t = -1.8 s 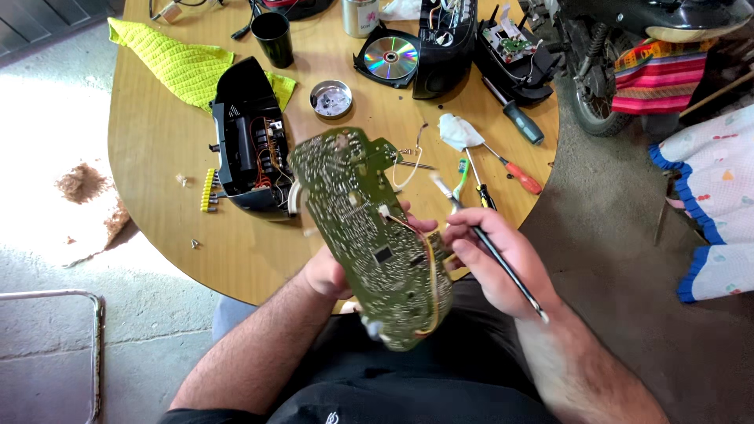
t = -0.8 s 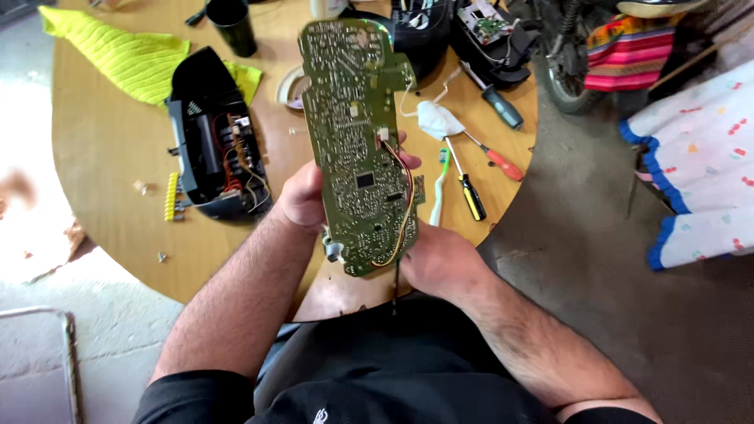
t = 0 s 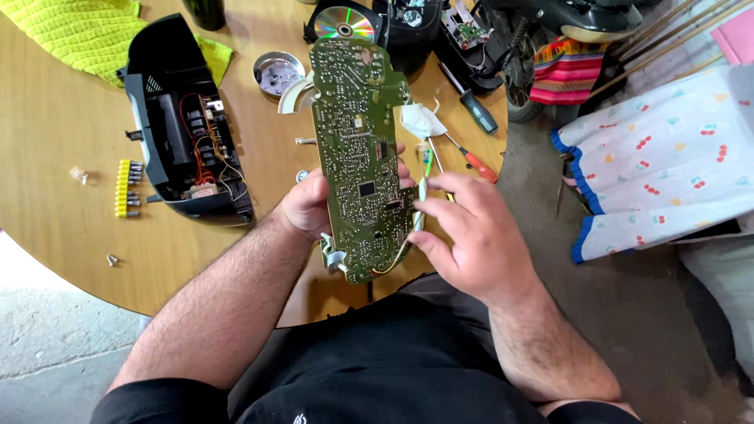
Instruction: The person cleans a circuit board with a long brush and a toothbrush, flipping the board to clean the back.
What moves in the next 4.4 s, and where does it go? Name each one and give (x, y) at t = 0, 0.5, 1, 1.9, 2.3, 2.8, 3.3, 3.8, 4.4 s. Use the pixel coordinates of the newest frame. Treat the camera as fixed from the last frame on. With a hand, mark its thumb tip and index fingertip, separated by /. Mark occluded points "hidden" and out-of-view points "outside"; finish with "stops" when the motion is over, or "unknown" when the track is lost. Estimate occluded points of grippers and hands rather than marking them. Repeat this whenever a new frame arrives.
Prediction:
green circuit board: (362, 160) (361, 163) (351, 154) (343, 145) (351, 151) (365, 155) (360, 157) (354, 154) (355, 146)
green and white toothbrush: (423, 191) (423, 191) (423, 191) (423, 191) (442, 172) (435, 223) (397, 259) (406, 246) (416, 257)
left hand: (329, 185)/(397, 146) (312, 172)/(403, 144) (298, 169)/(392, 135) (292, 160)/(380, 123) (299, 158)/(391, 132) (329, 162)/(395, 136) (311, 166)/(384, 136) (306, 163)/(382, 133) (301, 153)/(392, 127)
right hand: (410, 239)/(415, 200) (422, 233)/(409, 202) (429, 236)/(423, 215) (416, 221)/(417, 207) (438, 207)/(440, 200) (449, 236)/(444, 223) (442, 232)/(435, 224) (436, 237)/(443, 236) (446, 258)/(445, 253)

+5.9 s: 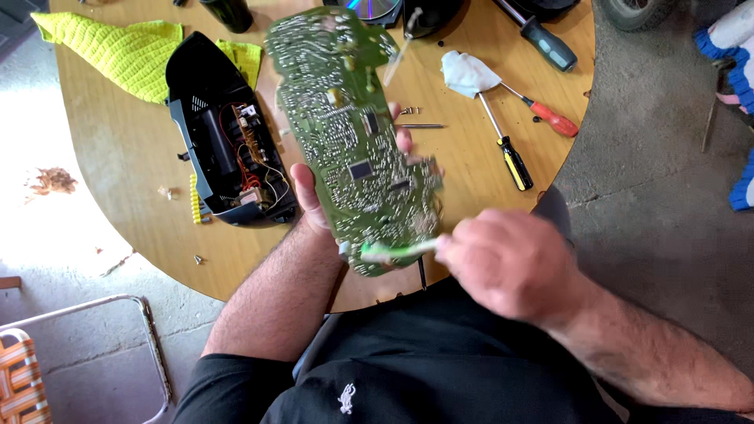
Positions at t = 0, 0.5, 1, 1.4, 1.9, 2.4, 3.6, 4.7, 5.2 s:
green circuit board: (351, 144) (362, 146) (368, 152) (366, 154) (358, 150) (354, 150) (352, 148) (345, 159) (361, 178)
green and white toothbrush: (417, 249) (417, 244) (426, 214) (405, 225) (423, 241) (439, 239) (474, 202) (610, 196) (587, 248)
left hand: (294, 169)/(393, 108) (307, 177)/(407, 115) (315, 183)/(414, 120) (315, 186)/(414, 121) (300, 182)/(408, 117) (295, 184)/(405, 118) (291, 181)/(397, 117) (277, 185)/(392, 121) (271, 223)/(411, 131)
right hand: (456, 230)/(460, 227) (457, 226)/(461, 227) (448, 221)/(456, 223) (433, 238)/(433, 233) (457, 243)/(457, 234) (483, 225)/(481, 223) (497, 210)/(504, 209) (619, 206)/(626, 202) (593, 255)/(600, 242)

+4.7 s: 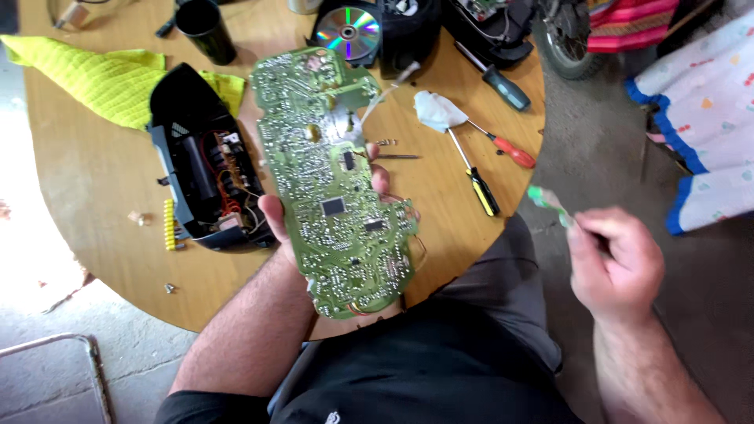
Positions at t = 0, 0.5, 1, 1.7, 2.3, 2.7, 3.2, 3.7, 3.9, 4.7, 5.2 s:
green circuit board: (331, 183) (347, 199) (396, 254) (386, 287) (395, 295) (409, 299) (408, 288) (399, 281) (400, 275) (346, 270) (343, 288)
green and white toothbrush: (565, 218) (549, 265) (467, 320) (471, 276) (496, 254) (473, 293) (462, 319) (445, 280) (449, 246) (471, 257) (410, 290)
left hand: (265, 207)/(374, 149) (261, 243)/(393, 158) (318, 285)/(441, 215) (321, 331)/(431, 243) (339, 300)/(444, 241) (346, 317)/(458, 258) (340, 323)/(448, 254) (334, 312)/(434, 247) (339, 309)/(436, 240) (376, 362)/(356, 212) (416, 310)/(324, 217)
right hand: (573, 226)/(580, 223) (555, 272)/(560, 260) (519, 313)/(515, 297) (493, 300)/(494, 294) (520, 250)/(507, 263) (523, 254)/(507, 260) (509, 274)/(499, 277) (471, 265)/(474, 270) (465, 279)/(461, 278) (508, 284)/(501, 268) (461, 301)/(451, 286)

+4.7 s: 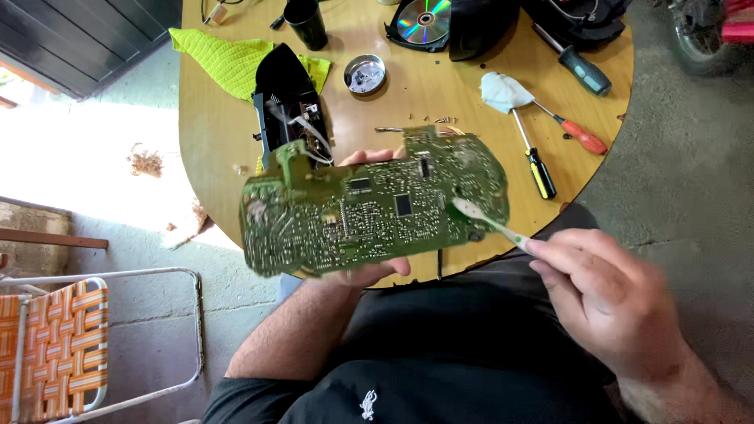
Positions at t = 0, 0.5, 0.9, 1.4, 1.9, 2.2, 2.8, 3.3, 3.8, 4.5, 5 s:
green circuit board: (375, 210) (373, 226) (370, 230) (373, 231) (366, 228) (366, 221) (367, 221) (356, 220) (354, 214) stops
green and white toothbrush: (501, 228) (439, 252) (464, 242) (438, 249) (471, 217) (420, 276) (428, 248) (441, 223) (423, 267) (400, 313) (382, 314)
left hand: (388, 287)/(391, 165) (434, 259)/(364, 167) (425, 269)/(348, 172) (434, 271)/(352, 181) (433, 260)/(340, 186) (438, 238)/(334, 194) (433, 238)/(331, 188) (428, 231)/(317, 193) (427, 230)/(312, 192) (420, 218)/(316, 185) (416, 212)/(318, 184)
right hand: (535, 259)/(528, 241) (486, 270)/(478, 255) (491, 273)/(477, 257) (493, 265)/(478, 246) (494, 253)/(480, 238) (465, 290)/(445, 273) (464, 279)/(458, 254) (463, 291)/(449, 272) (454, 308)/(443, 297) (447, 305)/(435, 290) (431, 314)/(413, 298)

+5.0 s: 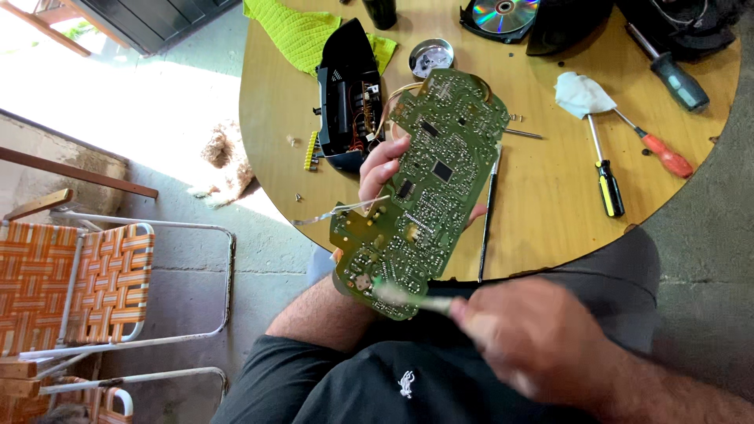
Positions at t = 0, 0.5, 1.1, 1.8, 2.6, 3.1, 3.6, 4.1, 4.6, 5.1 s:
green circuit board: (423, 196) (425, 196) (425, 200) (428, 208) (441, 213) (438, 212) (447, 205) (491, 211) (444, 191) (415, 206)
green and white toothbrush: (429, 303) (408, 294) (421, 251) (436, 252) (442, 245) (457, 229) (684, 190) (567, 200) (486, 201) (496, 218)
left hand: (482, 205)/(390, 161) (483, 209)/(394, 165) (485, 218)/(398, 168) (457, 213)/(401, 170) (462, 221)/(411, 167) (484, 235)/(413, 167) (420, 236)/(455, 148) (452, 212)/(481, 202) (440, 219)/(432, 173) (397, 214)/(408, 178)
right hand: (480, 311)/(464, 293) (463, 307)/(448, 288) (458, 302)/(439, 279) (484, 269)/(476, 251) (494, 259)/(483, 241) (503, 249)/(500, 235) (625, 226)/(650, 208) (544, 240)/(536, 218) (481, 239)/(482, 212) (496, 244)/(501, 236)

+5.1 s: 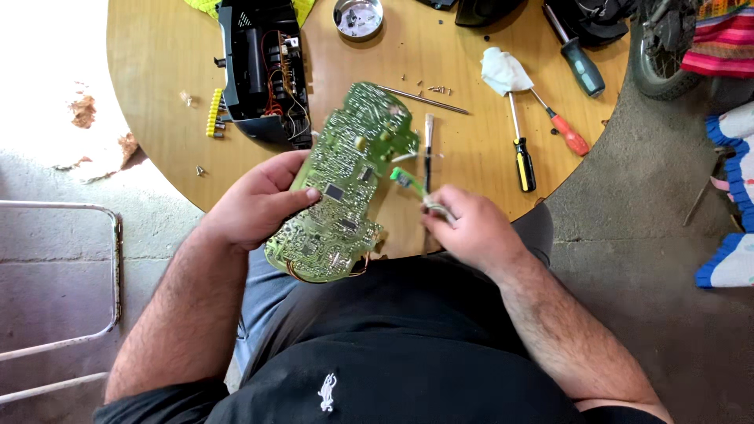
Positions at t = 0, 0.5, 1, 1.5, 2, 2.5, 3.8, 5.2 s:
green circuit board: (342, 184) (359, 213) (378, 212) (383, 211) (381, 211) (373, 186) (384, 179) (371, 179)
green and white toothbrush: (424, 196) (469, 179) (483, 222) (516, 252) (561, 249) (418, 236) (376, 211) (335, 235)
left hand: (321, 193)/(332, 151) (343, 217)/(365, 175) (352, 218)/(379, 180) (355, 224)/(355, 183) (328, 262)/(313, 206) (332, 261)/(295, 167) (362, 258)/(310, 176) (359, 253)/(306, 176)
right hand: (424, 222)/(428, 214) (474, 193)/(480, 199) (497, 200)/(511, 220) (536, 249)/(531, 250) (561, 260)/(564, 255) (446, 256)/(439, 239) (402, 234)/(383, 215) (372, 247)/(367, 242)

